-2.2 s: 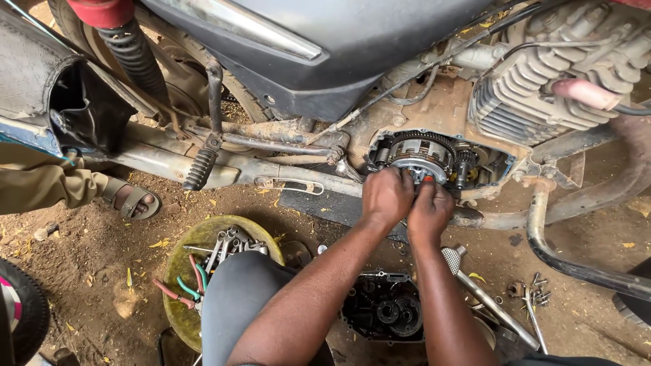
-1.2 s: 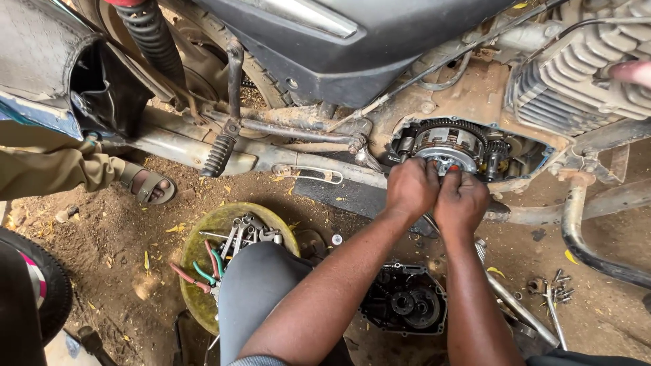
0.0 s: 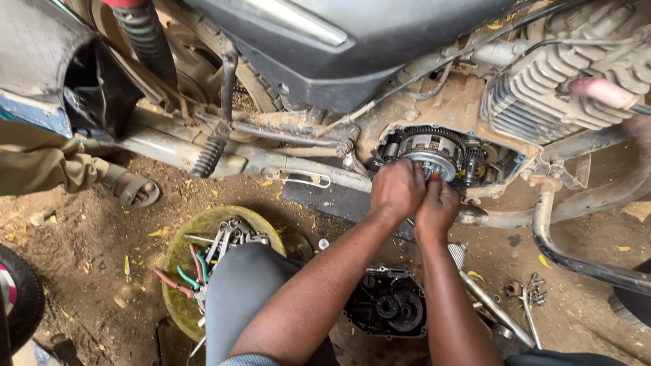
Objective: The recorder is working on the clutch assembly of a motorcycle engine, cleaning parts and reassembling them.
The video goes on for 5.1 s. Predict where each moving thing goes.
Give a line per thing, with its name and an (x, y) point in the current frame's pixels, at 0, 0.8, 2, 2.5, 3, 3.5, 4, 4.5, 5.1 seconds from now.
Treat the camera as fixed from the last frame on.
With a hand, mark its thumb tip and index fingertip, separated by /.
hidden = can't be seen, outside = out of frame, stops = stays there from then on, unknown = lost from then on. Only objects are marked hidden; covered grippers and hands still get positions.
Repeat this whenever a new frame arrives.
silver clutch hub and plate assembly: (429, 163) (442, 161) (432, 151) (424, 146) (428, 148) (427, 154) (429, 158) (433, 157) (435, 155)
left hand: (420, 164)/(412, 178) (448, 172)/(441, 147) (463, 159)/(441, 155) (456, 160)/(439, 152) (448, 150)/(443, 146) (414, 162)/(401, 172) (416, 162)/(408, 170) (438, 144)/(410, 171) (436, 149)/(425, 164)
right hand: (437, 177)/(420, 187) (421, 176)/(414, 183) (441, 169)/(421, 173) (425, 173)/(416, 172) (413, 176)/(415, 178) (435, 168)/(422, 181) (438, 171)/(421, 185) stops

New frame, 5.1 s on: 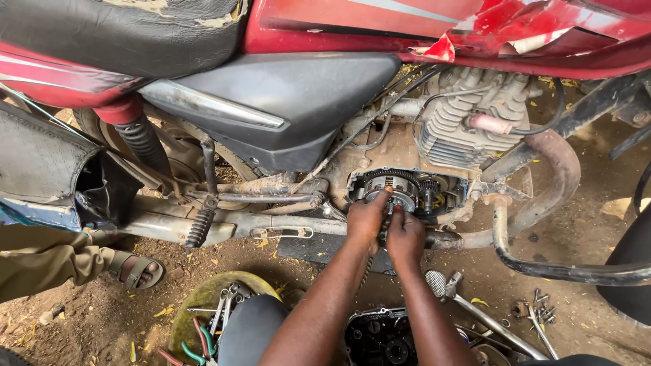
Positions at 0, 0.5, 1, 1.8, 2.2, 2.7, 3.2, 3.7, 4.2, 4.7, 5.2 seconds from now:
left hand: (388, 190)/(385, 204) (395, 190)/(388, 206) (404, 195)/(382, 212) (390, 189)/(388, 203) (393, 187)/(400, 196) (389, 192)/(377, 203) (387, 193)/(378, 205) (382, 201)/(377, 207) (380, 201)/(378, 211) (386, 193)/(380, 212) (377, 200)/(375, 207)

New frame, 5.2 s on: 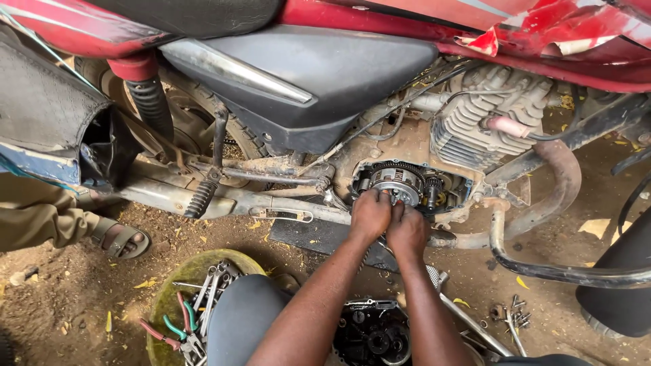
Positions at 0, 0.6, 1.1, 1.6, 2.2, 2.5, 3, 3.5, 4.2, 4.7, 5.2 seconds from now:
right hand: (399, 202)/(394, 219) (399, 201)/(397, 217) (400, 201)/(396, 217) (401, 201)/(398, 214) (408, 202)/(403, 204) stops

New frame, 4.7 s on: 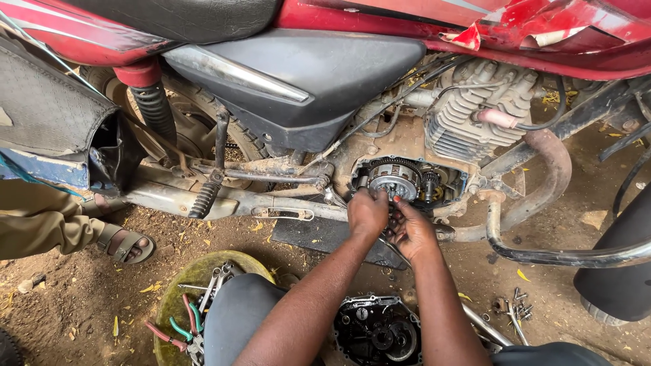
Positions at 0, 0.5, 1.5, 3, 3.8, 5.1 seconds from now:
silver clutch hub and plate assembly: (394, 184) (392, 185) (392, 185) (386, 196) stops
grey cloth rag: hidden hidden hidden hidden outside (283, 244)
dark round metal disc: (396, 339) (396, 339) (396, 339) (396, 339) hidden (399, 315)
left hand: (381, 191)/(378, 202) (379, 191)/(380, 203) (379, 191)/(376, 201) (396, 208)/(385, 211) (362, 211)/(351, 210) (283, 249)/(282, 231)
right hand: (399, 197)/(398, 205) (398, 196)/(392, 203) (401, 198)/(396, 205) (404, 204)/(402, 212) (382, 324)/(378, 322) (387, 334)/(388, 322)

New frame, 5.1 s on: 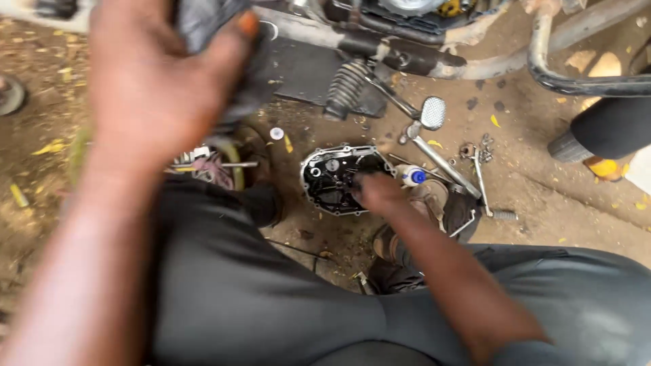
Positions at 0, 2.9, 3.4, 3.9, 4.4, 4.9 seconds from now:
grey cloth rag: (226, 56) hidden hidden hidden (269, 56) (329, 62)
dark round metal disc: (370, 171) (403, 153) (365, 167) (358, 177) (358, 177) hidden
right hand: (355, 189)/(356, 178) (418, 163)/(427, 161) (379, 180)/(383, 164) (360, 197)/(360, 199) (344, 208)/(348, 201) (334, 107)/(325, 96)

